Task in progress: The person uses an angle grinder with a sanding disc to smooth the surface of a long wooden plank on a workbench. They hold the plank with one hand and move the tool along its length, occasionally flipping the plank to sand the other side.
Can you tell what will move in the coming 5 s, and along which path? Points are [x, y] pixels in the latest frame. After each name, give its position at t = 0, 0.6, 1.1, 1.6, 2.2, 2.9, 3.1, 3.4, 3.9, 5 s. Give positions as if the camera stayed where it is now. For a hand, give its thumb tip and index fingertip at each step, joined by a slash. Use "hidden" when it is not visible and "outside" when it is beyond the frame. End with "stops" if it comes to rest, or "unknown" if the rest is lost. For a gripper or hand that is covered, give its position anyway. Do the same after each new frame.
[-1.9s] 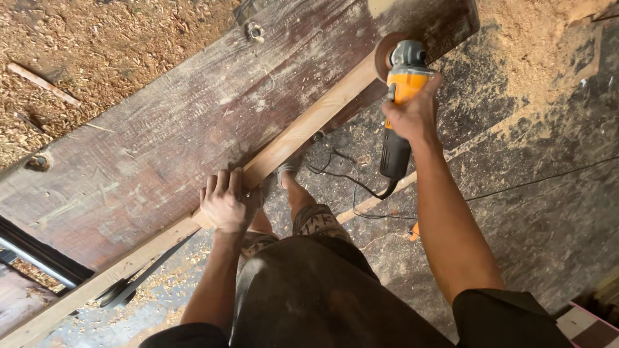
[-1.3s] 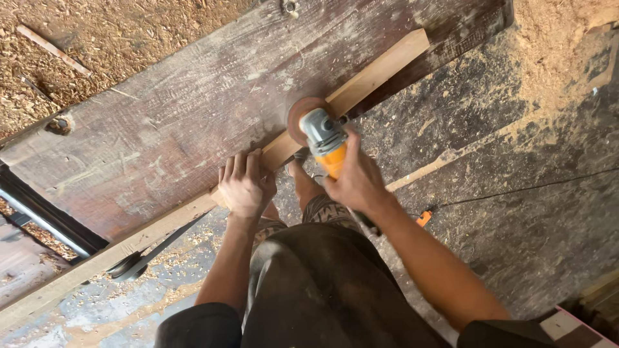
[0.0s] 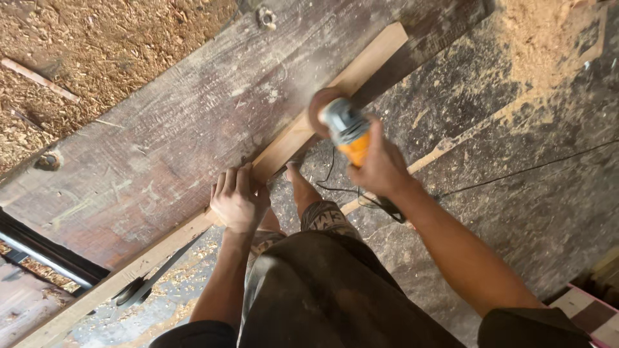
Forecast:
orange and grey angle grinder: [356, 147] [333, 164] [412, 91] [340, 155] [338, 149] [322, 172] [350, 158] [328, 167] [403, 101] [405, 189]
long pale wooden plank: [309, 122] [305, 125] [309, 117] [305, 123] [306, 118] [308, 117] [310, 117] [305, 118] [304, 118] [286, 117]
left hand: [251, 180]/[250, 164] [254, 179]/[247, 166] [250, 177]/[245, 165] [245, 177]/[240, 166] [244, 180]/[241, 167] [247, 176]/[243, 164] [246, 177]/[243, 164] [244, 175]/[241, 163] [246, 173]/[241, 162] [296, 123]/[281, 94]
right hand: [350, 165]/[371, 115] [330, 182]/[348, 133] [392, 82]/[444, 38] [333, 171]/[357, 120] [316, 159]/[356, 117] [318, 187]/[341, 141] [342, 173]/[367, 131] [318, 178]/[351, 131] [384, 95]/[427, 59] [395, 188]/[419, 174]

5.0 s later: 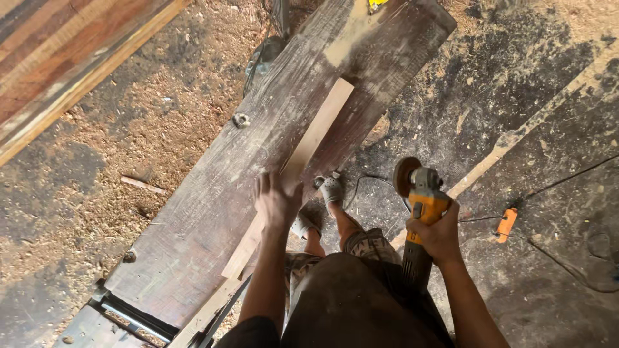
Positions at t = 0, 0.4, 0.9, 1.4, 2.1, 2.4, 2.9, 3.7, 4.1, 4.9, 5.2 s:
orange and grey angle grinder: [424, 217] [429, 208] [437, 182] [423, 169] [337, 215] [294, 251] [286, 252] [314, 237] [389, 176] [391, 214] [375, 216]
long pale wooden plank: [288, 179] [259, 139] [304, 169] [298, 167] [283, 190] [275, 203] [270, 209] [285, 192] [288, 179] [312, 170] [314, 176]
left hand: [299, 181]/[279, 163] [272, 148]/[253, 154] [284, 170]/[295, 177] [263, 196]/[271, 200] [257, 252]/[224, 253] [260, 248]/[241, 235] [258, 246]/[240, 236] [253, 255]/[241, 245] [245, 261]/[236, 249] [296, 209]/[283, 191] [296, 228]/[273, 206]
right hand: [411, 219]/[438, 198] [416, 210]/[443, 187] [425, 188]/[449, 159] [414, 172]/[434, 137] [330, 222]/[328, 187] [291, 260]/[279, 222] [284, 262]/[273, 221] [316, 249]/[311, 210] [374, 180]/[391, 144] [379, 218]/[400, 186] [364, 223]/[380, 191]

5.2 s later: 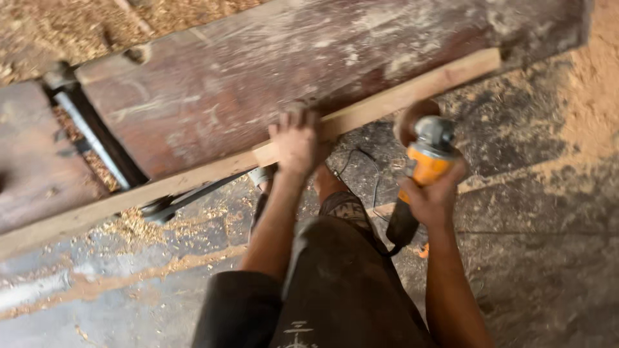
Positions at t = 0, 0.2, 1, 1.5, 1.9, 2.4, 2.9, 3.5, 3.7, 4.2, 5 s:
orange and grey angle grinder: [422, 174] [383, 166] [394, 166] [480, 116] [359, 164] [493, 97] [445, 116] [385, 129] [473, 85] [391, 115] [452, 72]
long pale wooden plank: [377, 106] [375, 108] [370, 112] [369, 108] [374, 104] [378, 102] [369, 98] [363, 93] [363, 91] [359, 90] [358, 82]
left hand: [324, 149]/[312, 114] [306, 137]/[303, 115] [315, 146]/[299, 134] [306, 140]/[294, 138] [316, 142]/[302, 135] [316, 142]/[299, 134] [306, 136]/[299, 130] [306, 132]/[297, 127] [303, 136]/[298, 127] [301, 133]/[293, 131] [306, 130]/[294, 114]
right hand: [404, 176]/[445, 153] [374, 174]/[409, 133] [381, 177]/[421, 138] [464, 108]/[520, 87] [353, 179]/[389, 137] [474, 91]/[525, 66] [427, 124]/[473, 88] [379, 148]/[411, 101] [448, 86]/[501, 50] [379, 136]/[413, 79] [434, 91]/[478, 39]

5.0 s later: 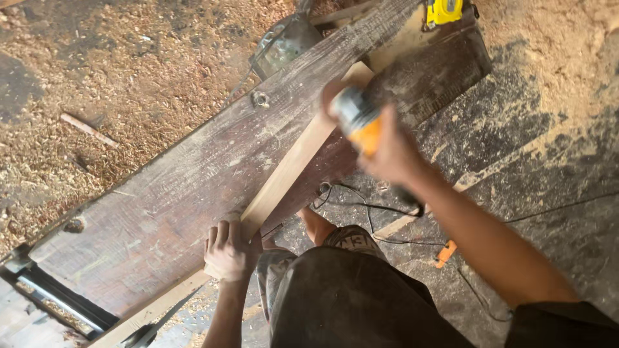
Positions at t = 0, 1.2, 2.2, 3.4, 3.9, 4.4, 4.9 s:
orange and grey angle grinder: [369, 138] [369, 235] [368, 230] [365, 205] [331, 236] [425, 164] [310, 236]
long pale wooden plank: [290, 166] [307, 184] [318, 186] [314, 188] [313, 191] [316, 187] [318, 184]
left hand: [255, 225]/[238, 216] [258, 225]/[248, 211] [279, 228]/[262, 214] [265, 225]/[252, 226] [275, 232]/[253, 225] [271, 230]/[252, 227] [269, 236]/[253, 223]
right hand: [360, 157]/[382, 105] [356, 243]/[387, 202] [357, 233]/[381, 191] [347, 214]/[381, 171] [327, 248]/[339, 203] [404, 161]/[450, 122] [302, 251]/[326, 207]

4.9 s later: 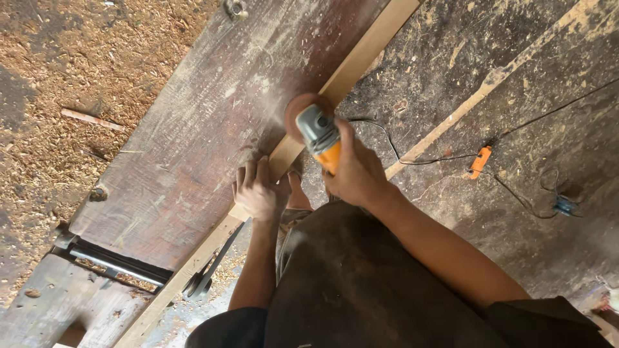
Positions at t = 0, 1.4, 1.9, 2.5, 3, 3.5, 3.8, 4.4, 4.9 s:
orange and grey angle grinder: [329, 155] [445, 40] [371, 123] [469, 133] [477, 113] [464, 68] [462, 72] [457, 107] [409, 117]
long pale wooden plank: [325, 101] [323, 103] [315, 114] [304, 115] [234, 58] [311, 85] [302, 93] [316, 95] [312, 103]
left hand: [287, 169]/[267, 159] [285, 164]/[267, 157] [278, 169]/[264, 161] [326, 108]/[304, 64] [249, 38]/[243, 54] [272, 102]/[288, 111] [269, 112]/[292, 117] [298, 132]/[278, 116] [289, 136]/[270, 123]
right hand: [324, 173]/[338, 118] [418, 46]/outside [365, 134]/[378, 81] [452, 131]/[496, 101] [461, 105]/[500, 83] [449, 71]/[484, 25] [447, 77]/[489, 27] [442, 108]/[484, 61] [397, 126]/[421, 69]

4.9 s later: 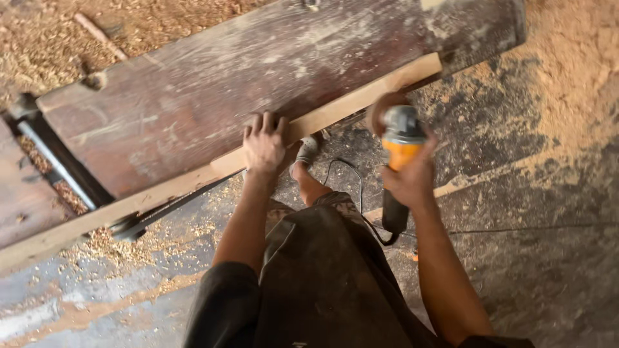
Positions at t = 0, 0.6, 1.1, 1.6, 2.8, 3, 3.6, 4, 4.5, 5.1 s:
orange and grey angle grinder: [400, 162] [444, 119] [362, 154] [425, 130] [366, 151] [416, 130] [362, 147] [406, 123] [454, 106] [419, 202]
long pale wooden plank: [327, 115] [331, 121] [331, 120] [328, 122] [330, 120] [330, 120] [324, 120] [321, 117] [323, 117] [325, 96]
left hand: [294, 134]/[284, 114] [287, 143]/[280, 137] [291, 148]/[281, 136] [288, 142]/[277, 140] [290, 143]/[272, 140] [290, 142]/[273, 140] [289, 141]/[269, 138] [289, 140]/[267, 135] [287, 139]/[270, 136] [289, 126]/[272, 100]
right hand: [387, 167]/[425, 128] [427, 119]/[470, 78] [349, 166]/[383, 126] [403, 133]/[453, 95] [354, 165]/[383, 121] [399, 141]/[439, 105] [350, 161]/[376, 117] [390, 132]/[436, 95] [433, 113]/[483, 77] [407, 193]/[443, 180]

